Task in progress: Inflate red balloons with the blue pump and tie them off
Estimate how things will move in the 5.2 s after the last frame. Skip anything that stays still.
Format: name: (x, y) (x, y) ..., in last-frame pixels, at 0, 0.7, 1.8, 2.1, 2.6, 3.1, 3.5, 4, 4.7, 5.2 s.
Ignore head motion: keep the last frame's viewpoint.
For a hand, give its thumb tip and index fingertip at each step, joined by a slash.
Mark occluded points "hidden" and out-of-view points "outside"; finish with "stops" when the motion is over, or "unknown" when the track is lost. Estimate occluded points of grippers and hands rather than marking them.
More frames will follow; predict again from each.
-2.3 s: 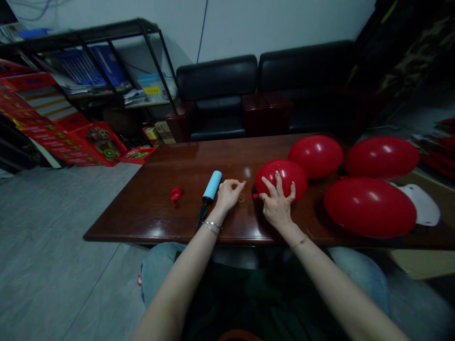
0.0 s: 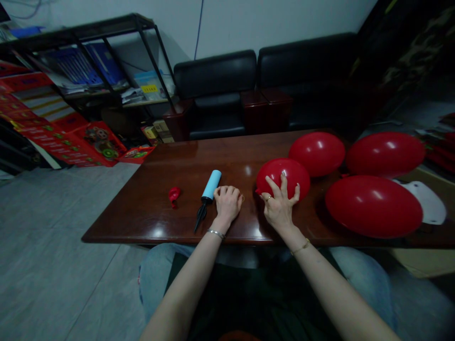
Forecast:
inflated red balloon: (283, 181) (283, 181) (283, 183) (280, 182) (280, 183) (277, 183) (271, 181) (272, 182) (275, 185) (276, 187)
thin yellow rubber band: (238, 200) (243, 207) (250, 208) hidden hidden hidden hidden hidden hidden (257, 201)
left hand: (241, 195)/(239, 197) (244, 212)/(244, 211) (250, 204)/(253, 189) (257, 201)/(268, 192) (255, 200)/(265, 192) (252, 198)/(263, 191) (251, 198)/(264, 189) (254, 202)/(265, 192) (255, 203)/(264, 198) (259, 207)/(259, 212)
right hand: (262, 195)/(261, 196) (263, 196)/(261, 198) (264, 197)/(260, 196) (266, 200)/(257, 194) (264, 199)/(258, 197) (262, 199)/(255, 195) (256, 204)/(254, 199) (260, 199)/(259, 200) (268, 199)/(263, 203) (263, 204)/(251, 192)

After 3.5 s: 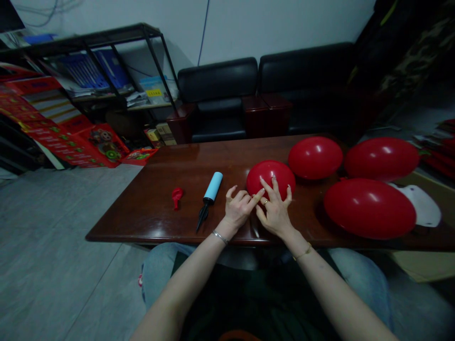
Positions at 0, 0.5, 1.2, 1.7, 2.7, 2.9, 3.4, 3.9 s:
inflated red balloon: (271, 183) (273, 183) (275, 187) (276, 188) (278, 190) (272, 186) stops
thin yellow rubber band: hidden hidden hidden (258, 202) (271, 199) (266, 198) (255, 200) (254, 200)
left hand: (252, 199)/(264, 191) (255, 203)/(266, 193) (255, 204)/(264, 199) (260, 208)/(260, 213) (259, 201)/(261, 199) (260, 200)/(262, 200) (260, 201)/(257, 201) (252, 202)/(256, 196)
right hand: (256, 205)/(255, 200) (261, 200)/(260, 201) (268, 200)/(263, 204) (263, 204)/(252, 193) (282, 196)/(279, 210) (276, 199)/(265, 196) (254, 206)/(256, 189) (254, 201)/(252, 199)

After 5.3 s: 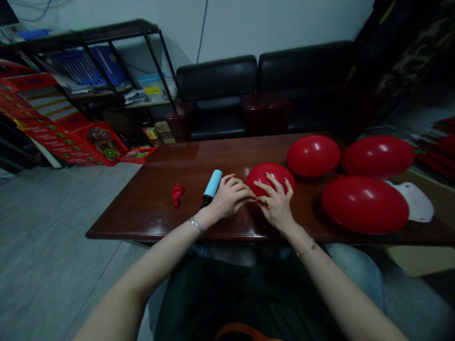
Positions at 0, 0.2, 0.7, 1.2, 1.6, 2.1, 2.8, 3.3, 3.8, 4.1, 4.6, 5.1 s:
inflated red balloon: (271, 186) (269, 186) (268, 185) (264, 186) (263, 187) (262, 188) (262, 188) (262, 188) (262, 188) (262, 189) stops
thin yellow rubber band: hidden hidden hidden hidden hidden hidden hidden hidden hidden (247, 210) (248, 208) (247, 199)
left hand: (252, 201)/(253, 198) (257, 199)/(254, 197) (253, 203)/(256, 204) (253, 207)/(254, 207) (253, 211)/(249, 207) (249, 210)/(251, 208) (250, 210)/(252, 210) (251, 213)/(252, 213) (247, 213)/(250, 215) (243, 210)/(245, 212) (241, 208)/(249, 206) (254, 206)/(247, 187)
right hand: (257, 199)/(254, 202) (255, 199)/(253, 203) (255, 202)/(253, 207) (252, 206)/(252, 210) (249, 209)/(249, 212) (250, 207)/(250, 212) (252, 206)/(251, 212) (251, 208)/(249, 211) (251, 207)/(250, 211) (254, 206)/(250, 210) (255, 202)/(250, 203) (256, 201)/(254, 200)

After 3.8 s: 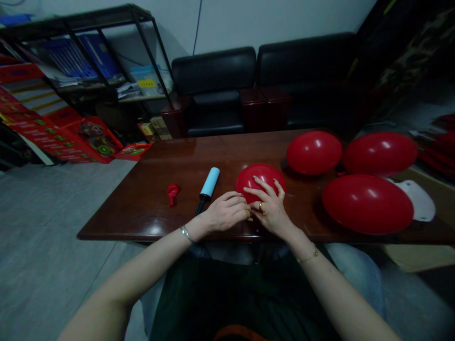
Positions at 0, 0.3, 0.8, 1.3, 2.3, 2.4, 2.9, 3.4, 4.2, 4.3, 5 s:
inflated red balloon: (261, 187) (261, 188) (259, 189) (260, 192) (262, 194) (263, 192) (263, 202) (268, 199) (269, 195) (270, 195) (265, 192)
thin yellow rubber band: hidden (245, 210) (247, 208) (246, 199) hidden hidden (270, 205) (262, 188) (261, 196) (260, 199) hidden
left hand: (245, 214)/(249, 215) (241, 210)/(243, 212) (239, 208)/(247, 205) (252, 205)/(245, 185) (255, 212)/(261, 214) (253, 210)/(257, 215) (254, 201)/(259, 203) (262, 198)/(267, 195) (257, 193)/(259, 187) (261, 196)/(262, 186) (259, 206)/(260, 203)
right hand: (250, 207)/(248, 211) (253, 206)/(248, 210) (254, 202)/(248, 202) (255, 201)/(253, 200) (259, 202)/(255, 205) (260, 203)/(259, 206) (281, 208)/(283, 216) (272, 187)/(271, 171) (255, 199)/(255, 183) (257, 195)/(253, 190) (257, 204)/(252, 205)

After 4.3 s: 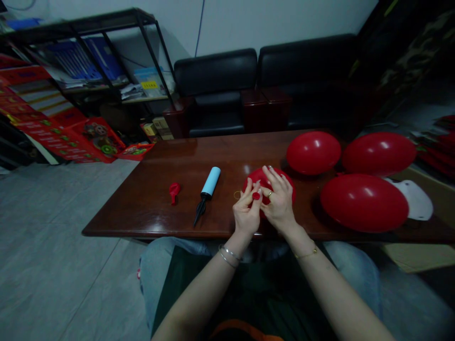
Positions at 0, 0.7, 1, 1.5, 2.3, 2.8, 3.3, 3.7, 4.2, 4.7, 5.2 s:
inflated red balloon: (269, 193) (264, 190) (262, 190) (260, 192) (256, 198) (252, 202) (249, 213) (250, 212) (250, 210) (257, 209) (254, 208)
thin yellow rubber band: (259, 197) hidden hidden hidden hidden hidden (252, 217) (250, 211) (254, 218) (252, 201) (258, 199)
left hand: (261, 194)/(262, 185) (258, 203)/(260, 201) (256, 206)/(261, 209) (253, 207)/(255, 207) (255, 218)/(251, 208) (253, 215)/(255, 210) (256, 218)/(252, 214) (249, 212)/(245, 213) (248, 230)/(258, 236) (263, 209)/(250, 184) (261, 210)/(262, 208)
right hand: (257, 193)/(253, 188) (257, 202)/(252, 203) (257, 205)/(254, 208) (254, 208)/(250, 210) (254, 211)/(251, 215) (254, 213)/(252, 219) (251, 217)/(250, 223) (256, 216)/(253, 219) (256, 212)/(253, 215) (267, 209)/(263, 199) (259, 215)/(253, 200)

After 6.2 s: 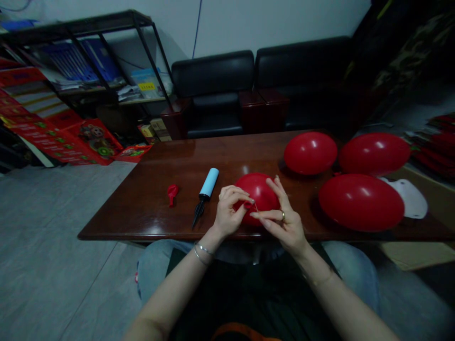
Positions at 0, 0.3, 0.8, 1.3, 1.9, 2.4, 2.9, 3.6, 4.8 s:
thin yellow rubber band: (256, 207) (262, 197) (257, 202) (252, 202) hidden hidden hidden (251, 208) (252, 201)
left hand: (251, 201)/(252, 203) (253, 205)/(260, 202) (256, 205)/(259, 199) (250, 201)/(252, 202) (252, 210)/(254, 209) (251, 210)/(251, 207) (248, 209)/(250, 207) (252, 213)/(250, 210) (248, 196)/(248, 188)
right hand: (263, 217)/(255, 215) (267, 198)/(271, 184) (256, 204)/(253, 195) (257, 206)/(254, 207) (255, 209)/(252, 211) (255, 208)/(252, 211) (256, 208)/(250, 212) (255, 210)/(251, 215) (259, 208)/(253, 205)

